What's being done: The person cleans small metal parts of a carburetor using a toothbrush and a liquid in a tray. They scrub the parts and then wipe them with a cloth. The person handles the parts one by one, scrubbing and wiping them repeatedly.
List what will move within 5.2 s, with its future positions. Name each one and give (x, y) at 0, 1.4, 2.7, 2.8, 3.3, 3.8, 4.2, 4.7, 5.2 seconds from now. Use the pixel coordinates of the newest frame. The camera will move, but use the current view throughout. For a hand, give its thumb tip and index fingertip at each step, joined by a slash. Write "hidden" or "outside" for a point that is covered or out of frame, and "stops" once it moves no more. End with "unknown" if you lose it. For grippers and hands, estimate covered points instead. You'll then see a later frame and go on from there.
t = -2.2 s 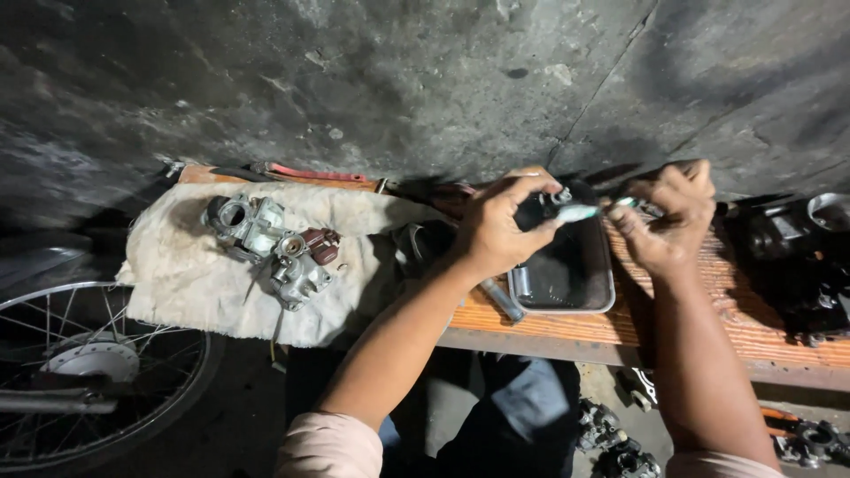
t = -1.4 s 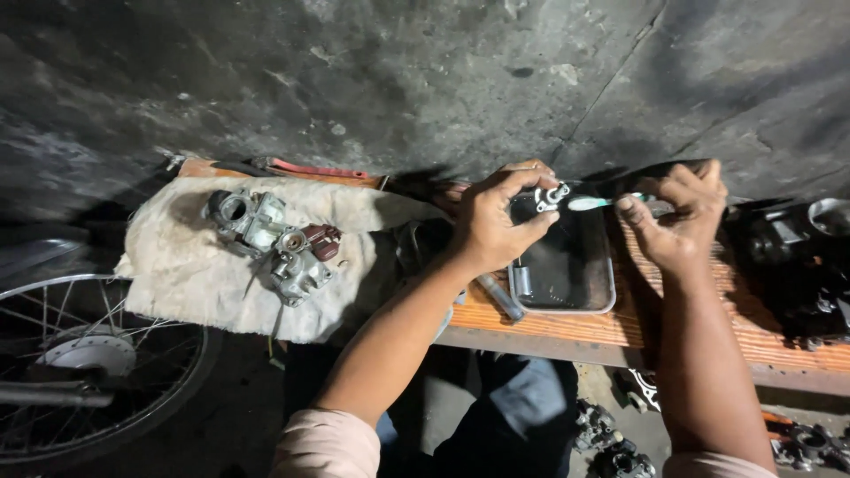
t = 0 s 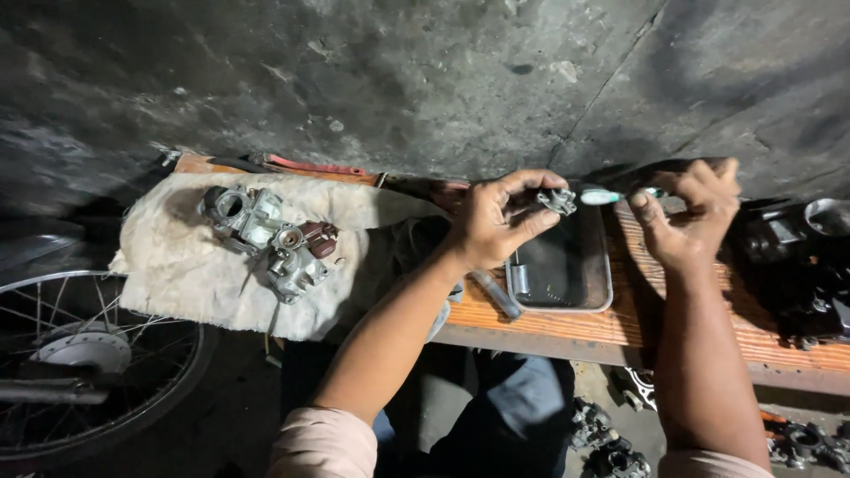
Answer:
green and white toothbrush: (640, 194) (625, 206) (619, 204) (616, 210) (641, 194) (619, 197) (597, 208) (589, 214) (600, 211)
small metal carburetor cover: (558, 200) (567, 209) (575, 221) (571, 216) (559, 207) (561, 219) (549, 231) (557, 211) (554, 198)
left hand: (551, 221)/(559, 187) (569, 239)/(568, 191) (577, 248)/(579, 199) (575, 243)/(575, 197) (562, 235)/(557, 189) (565, 238)/(573, 202) (549, 239)/(565, 214) (557, 229)/(557, 192) (561, 227)/(558, 183)
right hand: (628, 192)/(648, 190) (613, 202)/(635, 212) (606, 205)/(631, 196) (604, 211)/(626, 198) (634, 191)/(661, 195) (614, 197)/(658, 200) (599, 208)/(636, 205) (591, 222)/(597, 198) (595, 217)/(605, 194)

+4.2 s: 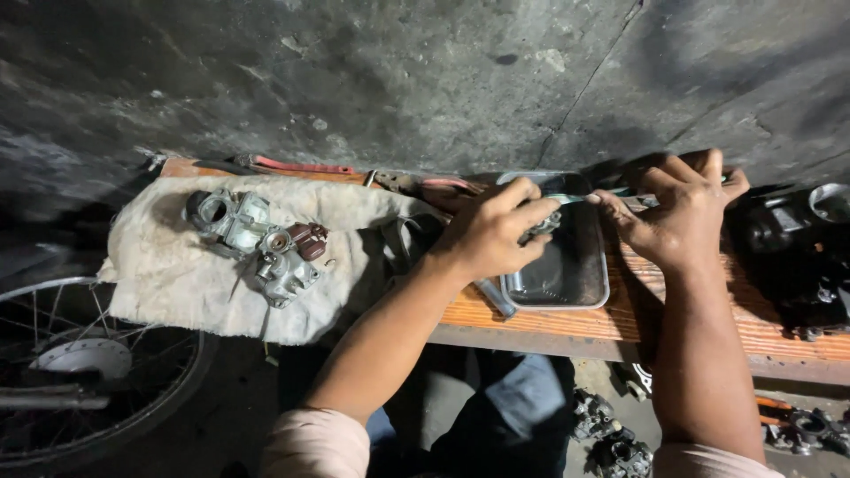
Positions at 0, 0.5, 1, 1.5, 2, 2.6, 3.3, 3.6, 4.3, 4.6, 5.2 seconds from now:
green and white toothbrush: (595, 198) (586, 204) (597, 201) (589, 198) (566, 205) stops
small metal carburetor cover: (545, 223) (552, 202) (548, 189) (456, 178) (383, 225) (391, 230) (399, 235) (399, 226) (387, 224) (387, 230) (389, 237)
stained off-white cloth: (259, 260) (259, 260) (259, 260) (259, 260) (224, 273) (202, 299) (222, 283) (223, 282) (223, 286) (216, 291) (230, 284)
left hand: (545, 230)/(560, 205) (552, 220)/(550, 183) (555, 219)/(551, 173) (468, 207)/(460, 159) (392, 238)/(386, 208) (391, 237)/(398, 232) (403, 243)/(407, 255) (395, 237)/(401, 222) (387, 240)/(389, 222) (385, 240)/(388, 219) (390, 249)/(389, 226)
right hand: (597, 198)/(636, 194) (589, 212)/(595, 188) (593, 207)/(602, 183) (623, 174)/(635, 166) (421, 272)/(421, 235) (388, 259)/(377, 237) (409, 227)/(407, 226) (423, 221)/(433, 215) (390, 250)/(390, 248) (413, 243)/(407, 234) (397, 240)/(400, 238)

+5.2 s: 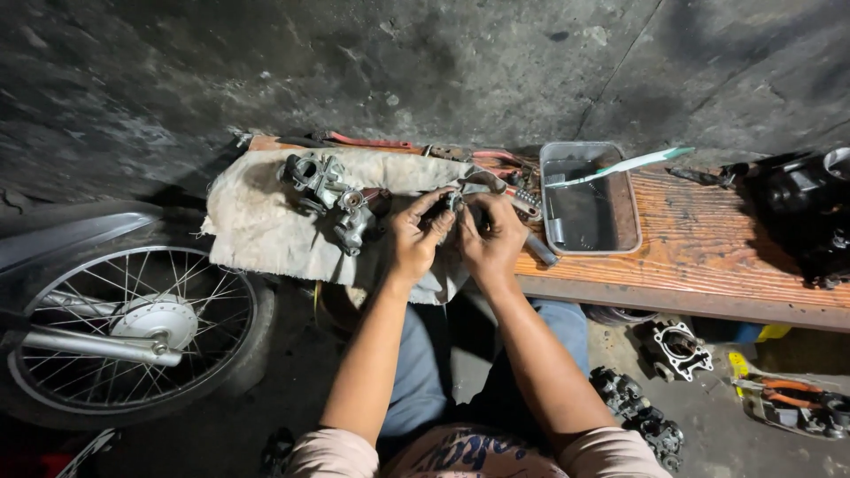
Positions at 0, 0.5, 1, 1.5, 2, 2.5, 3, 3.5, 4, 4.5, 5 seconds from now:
right hand: (462, 203)/(467, 200) (458, 222)/(453, 205) (472, 201)/(472, 196) (463, 211)/(453, 203) (465, 212)/(464, 204) (464, 206)/(466, 202) (469, 208)/(473, 200) (470, 208)/(476, 208) (469, 214)/(475, 212) (457, 225)/(458, 223) (494, 202)/(495, 198)

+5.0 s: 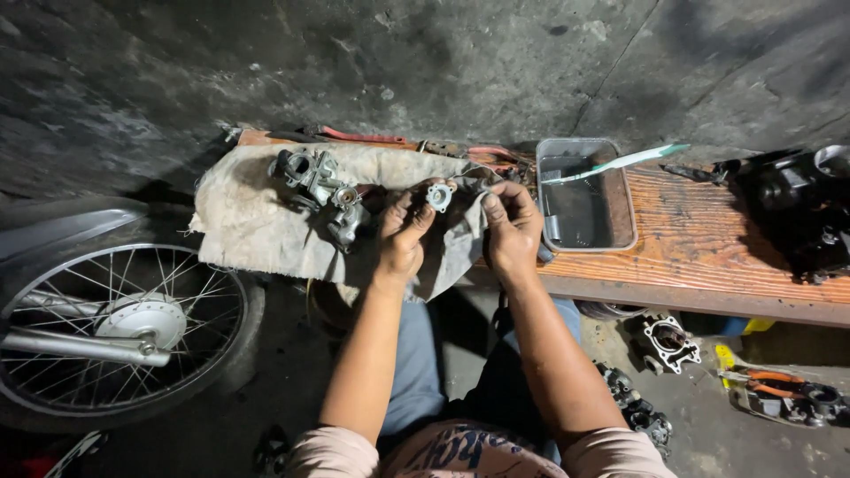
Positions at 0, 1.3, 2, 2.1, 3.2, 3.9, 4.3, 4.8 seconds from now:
small metal carburetor cover: (440, 195) (431, 188) (443, 184) (439, 180) (433, 174) (424, 171) (424, 182) (424, 182)
left hand: (437, 205)/(440, 181) (432, 198)/(425, 188) (439, 189)/(432, 180) (437, 186)/(431, 177) (432, 196)/(428, 174) (421, 198)/(424, 176) (419, 192)/(415, 182) (425, 190)/(420, 177)
right hand: (487, 198)/(488, 194) (477, 202)/(470, 193) (484, 178)/(482, 164) (481, 179)/(474, 168) (440, 192)/(435, 163) (426, 201)/(422, 162) (434, 204)/(436, 205) (473, 178)/(467, 176)

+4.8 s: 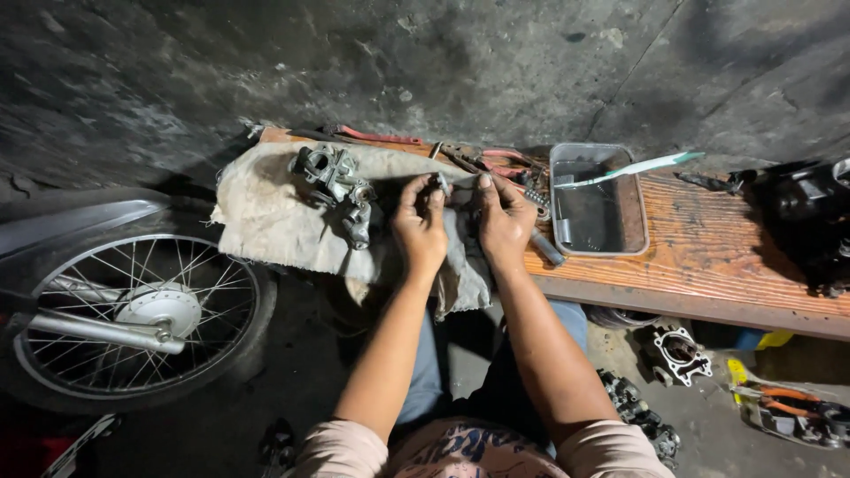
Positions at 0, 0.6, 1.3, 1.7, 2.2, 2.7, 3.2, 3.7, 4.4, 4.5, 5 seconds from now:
small metal carburetor cover: (438, 185) (458, 180) (461, 182) (461, 180) (464, 182) (467, 184) (470, 187) (470, 185) (457, 180) stops
left hand: (439, 192)/(435, 179) (455, 193)/(451, 173) (467, 207)/(456, 183) (448, 229)/(441, 213) (465, 189)/(448, 183) (453, 181)/(445, 184) (458, 213)/(451, 185) (463, 198)/(458, 191) (459, 198)/(452, 191) (461, 198)/(454, 190) (461, 204)/(452, 197)
right hand: (486, 182)/(481, 180) (488, 184)/(481, 180) (466, 180)/(467, 174) (473, 177)/(471, 171) (470, 178)/(468, 173) (474, 177)/(472, 173) (480, 177)/(479, 173) (476, 178)/(477, 178) (460, 189)/(468, 172) (460, 188)/(468, 171) (469, 184)/(469, 186)

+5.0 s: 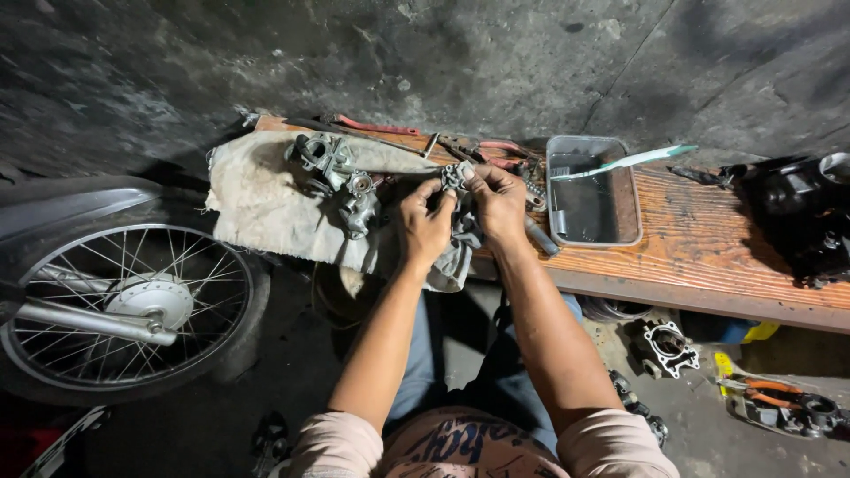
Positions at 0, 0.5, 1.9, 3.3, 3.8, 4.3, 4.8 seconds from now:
left hand: (454, 194)/(446, 187) (447, 187)/(439, 183) (444, 182)/(446, 178) (459, 180)/(464, 179) (442, 173)/(441, 166) (454, 190)/(456, 184) (450, 186)/(451, 179)
right hand: (463, 173)/(463, 175) (454, 176)/(457, 168) (482, 163)/(472, 181) (473, 156)/(469, 165) (467, 170)/(468, 174) (469, 168)/(467, 174) (484, 162)/(475, 174)

